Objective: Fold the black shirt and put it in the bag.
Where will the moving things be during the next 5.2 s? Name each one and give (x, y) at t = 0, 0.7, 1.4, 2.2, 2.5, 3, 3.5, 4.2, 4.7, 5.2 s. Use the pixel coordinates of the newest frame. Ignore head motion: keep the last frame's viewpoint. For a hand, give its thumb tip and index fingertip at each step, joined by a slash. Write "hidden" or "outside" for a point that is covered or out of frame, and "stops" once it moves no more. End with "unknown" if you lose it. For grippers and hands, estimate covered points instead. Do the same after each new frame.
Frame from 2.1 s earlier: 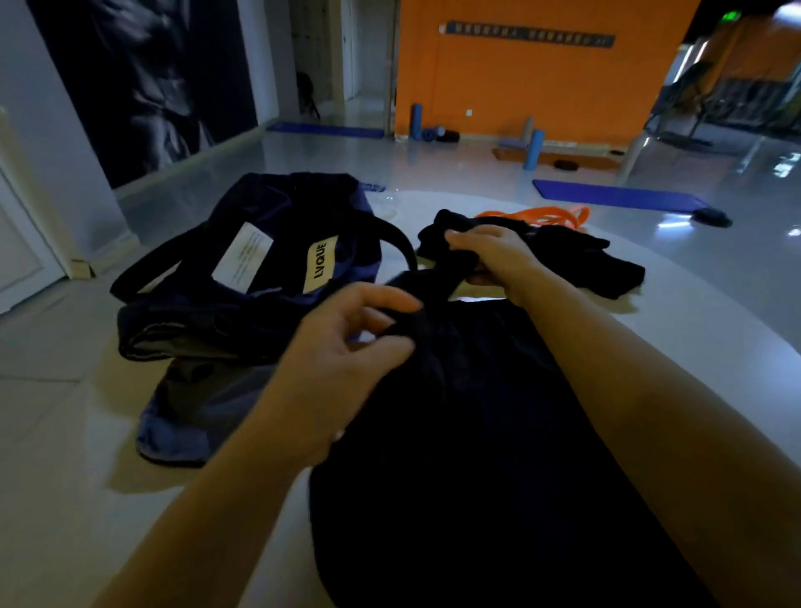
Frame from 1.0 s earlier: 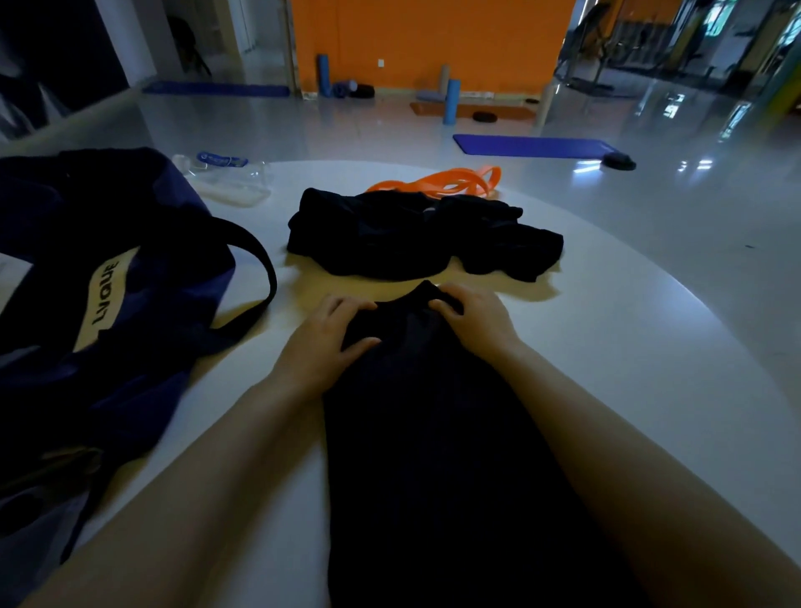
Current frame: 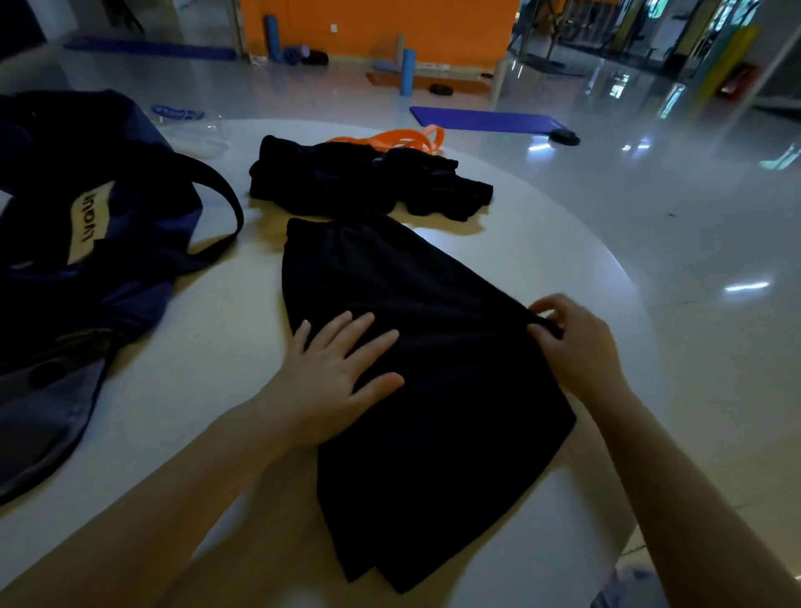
black shorts: (419, 382) (392, 444) hidden (358, 333) (358, 352) (336, 366) (331, 542) (253, 455) (374, 467) (330, 518)
left hand: (394, 374)/(397, 320) (342, 568)/(385, 481) outside/(289, 544) (326, 426)/(354, 370) (322, 403)/(350, 373) (319, 286)/(327, 268) (331, 247)/(331, 199) (284, 348)/(284, 299) (444, 552)/(479, 532) (407, 579)/(425, 577)
right hand: (529, 324)/(528, 309) (477, 533)/(451, 469) outside/(464, 533) (454, 324)/(444, 307) (422, 469)/(413, 383) (474, 380)/(463, 340) (517, 319)/(505, 313) (306, 433)/(356, 351) (542, 381)/(566, 342) (400, 405)/(394, 361)

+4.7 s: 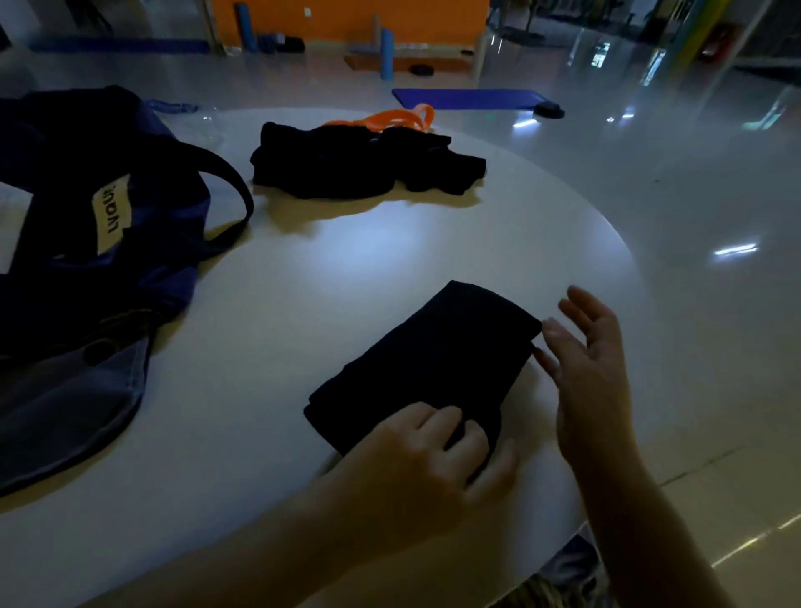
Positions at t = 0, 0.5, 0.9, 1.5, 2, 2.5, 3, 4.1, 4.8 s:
black shorts: (425, 370) (404, 394) (467, 378) (634, 316) (583, 295) stops
navy duffel bag: (88, 244) (88, 244) (88, 244) (88, 244) (88, 244) (26, 247) (44, 265) (298, 353) (303, 320)
left hand: (474, 467)/(504, 447) (446, 489)/(460, 489) (462, 399)/(448, 353) (599, 368)/(591, 287) (391, 301)/(387, 291) (6, 307)/(1, 293) (52, 347)/(19, 299) (241, 282)/(257, 235) (182, 167)/(218, 153)
right hand: (549, 319)/(568, 284) (426, 350)/(413, 319) (470, 347)/(472, 293) (641, 302)/(647, 287) (387, 258)/(386, 263) (63, 263)/(83, 215) (80, 292)/(123, 268) (344, 302)/(357, 223) (408, 232)/(397, 199)

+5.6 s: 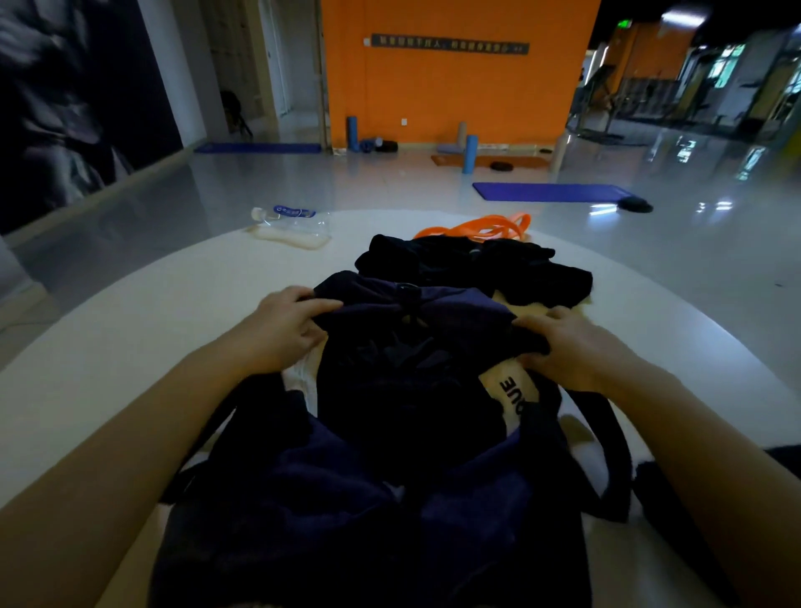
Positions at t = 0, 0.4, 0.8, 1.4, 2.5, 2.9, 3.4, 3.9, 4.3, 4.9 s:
black shorts: (682, 527) (792, 557) outside outside (439, 371) (449, 349) (353, 414) (327, 400) (328, 400) (376, 380)
navy duffel bag: (394, 445) (415, 477) (431, 470) (431, 470) (368, 434) (395, 415) (337, 462) (313, 442) (363, 451) (368, 448)
left hand: (319, 332)/(340, 302) (577, 427)/(590, 403) outside outside (324, 346)/(335, 305) (344, 304)/(366, 236) (223, 400)/(229, 325) (178, 371)/(191, 268) (270, 417)/(247, 326) (372, 349)/(342, 299)
right hand: (514, 355)/(510, 315) (766, 475)/(785, 453) outside/(791, 533) outside (415, 356)/(409, 315) (431, 317)/(431, 263) (293, 404)/(284, 329) (316, 424)/(291, 367) (315, 403)/(323, 338) (374, 384)/(387, 308)

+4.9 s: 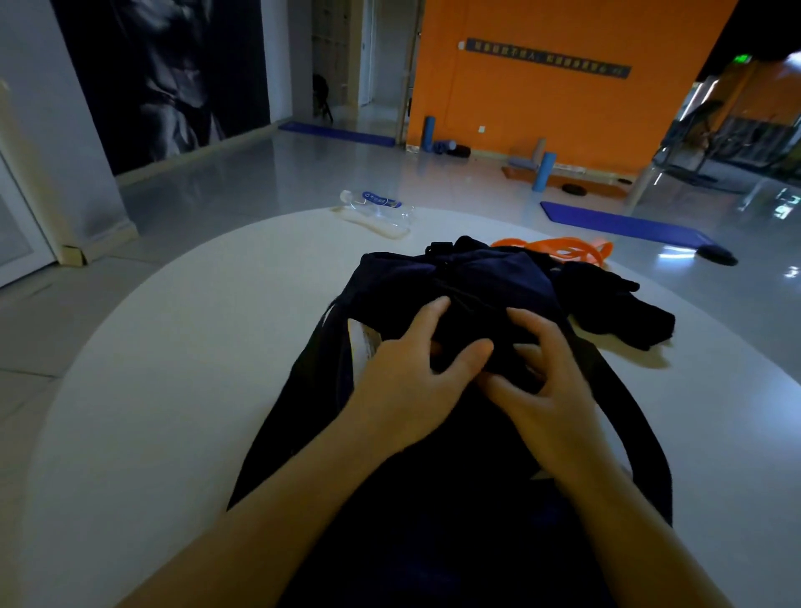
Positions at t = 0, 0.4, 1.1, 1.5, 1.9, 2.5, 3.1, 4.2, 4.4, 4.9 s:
black shorts: (482, 370) (479, 398) (555, 386) (559, 389) (555, 419) (544, 426) hidden hidden hidden hidden
navy duffel bag: (444, 432) (461, 435) (478, 417) (475, 422) (495, 420) (490, 426) (465, 450) (433, 421) (430, 432) (443, 415)
left hand: (488, 341)/(457, 289) (462, 370)/(441, 286) (577, 388)/(569, 361) (586, 414)/(572, 340) (540, 455)/(558, 370) (553, 425)/(545, 353) (432, 416)/(435, 329) (424, 343)/(410, 282) (426, 366)/(411, 298) (402, 312)/(383, 241)
right hand: (476, 374)/(501, 306) (544, 341)/(565, 279) (591, 332)/(555, 292) (592, 337)/(560, 299) (658, 310)/(614, 261) (638, 331)/(600, 270) (562, 377)/(565, 317) (448, 439)/(423, 370) (468, 422)/(454, 363) (613, 412)/(647, 329)

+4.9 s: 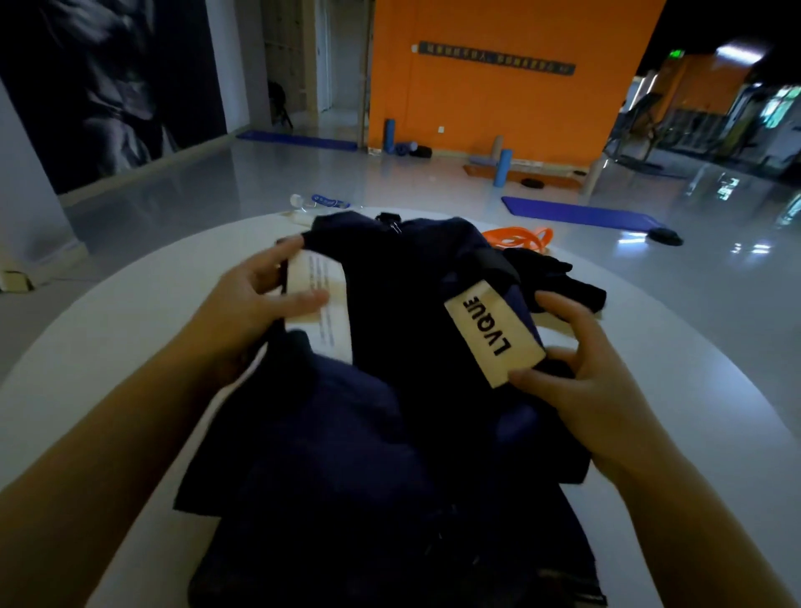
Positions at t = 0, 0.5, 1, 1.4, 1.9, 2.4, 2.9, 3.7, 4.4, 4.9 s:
navy duffel bag: (394, 401) (401, 422) (357, 402) (253, 335) (238, 299) (234, 283) stops
black shirt: (551, 278) (551, 278) (551, 278) (551, 278) (551, 278) (551, 278) (551, 278) (503, 327) (524, 358) (495, 296)
left hand: (320, 299)/(302, 237) (380, 410)/(353, 327) (326, 535)/(310, 488) (175, 401)/(179, 343) (180, 333)/(184, 300) (343, 357)/(332, 316) (428, 345)/(411, 317) (437, 347)/(433, 316) (439, 344)/(432, 325) (415, 247)/(413, 261)
right hand: (507, 371)/(529, 296) (454, 465)/(482, 388) (367, 535)/(387, 444) (246, 373)/(259, 322) (231, 325)/(250, 284) (365, 369)/(371, 343) (469, 306)/(477, 282) (481, 433)/(467, 425) (519, 413)/(534, 363) (513, 311)/(508, 309)

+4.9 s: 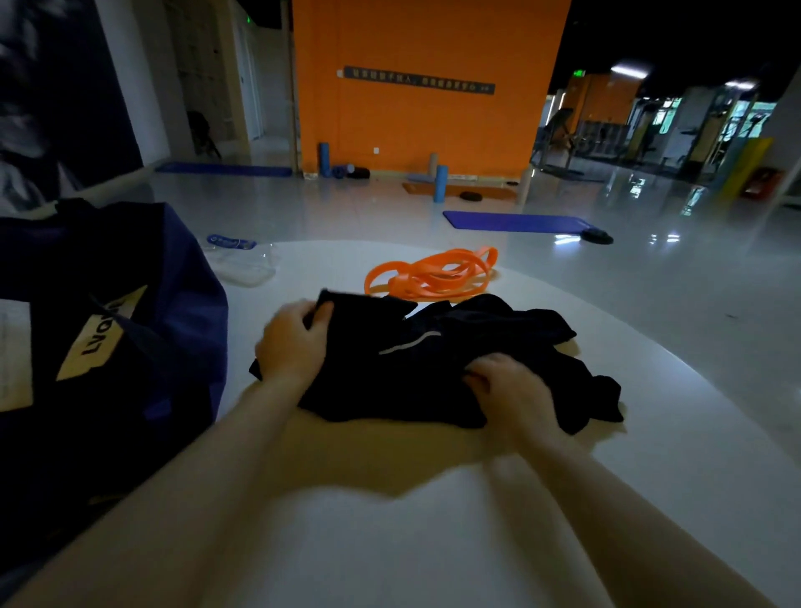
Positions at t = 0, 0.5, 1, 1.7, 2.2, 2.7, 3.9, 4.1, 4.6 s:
black shirt: (438, 360) (438, 323) (430, 399) (380, 431) (387, 458) (446, 472) outside outside (469, 475)
small black garment: hidden hidden hidden (445, 351) (374, 291) (398, 344) (398, 344) (398, 344) hidden
left hand: (326, 300)/(326, 318) (185, 31)/(193, 67) (310, 393)/(333, 326) (397, 495)/(394, 468) (428, 539)/(430, 492) (445, 588)/(450, 521) outside outside unknown
right hand: (466, 369)/(459, 363) (621, 95)/(590, 102) (618, 270)/(600, 279) (463, 396)/(455, 379) (403, 251)/(396, 230) (541, 454)/(559, 415) outside outside unknown

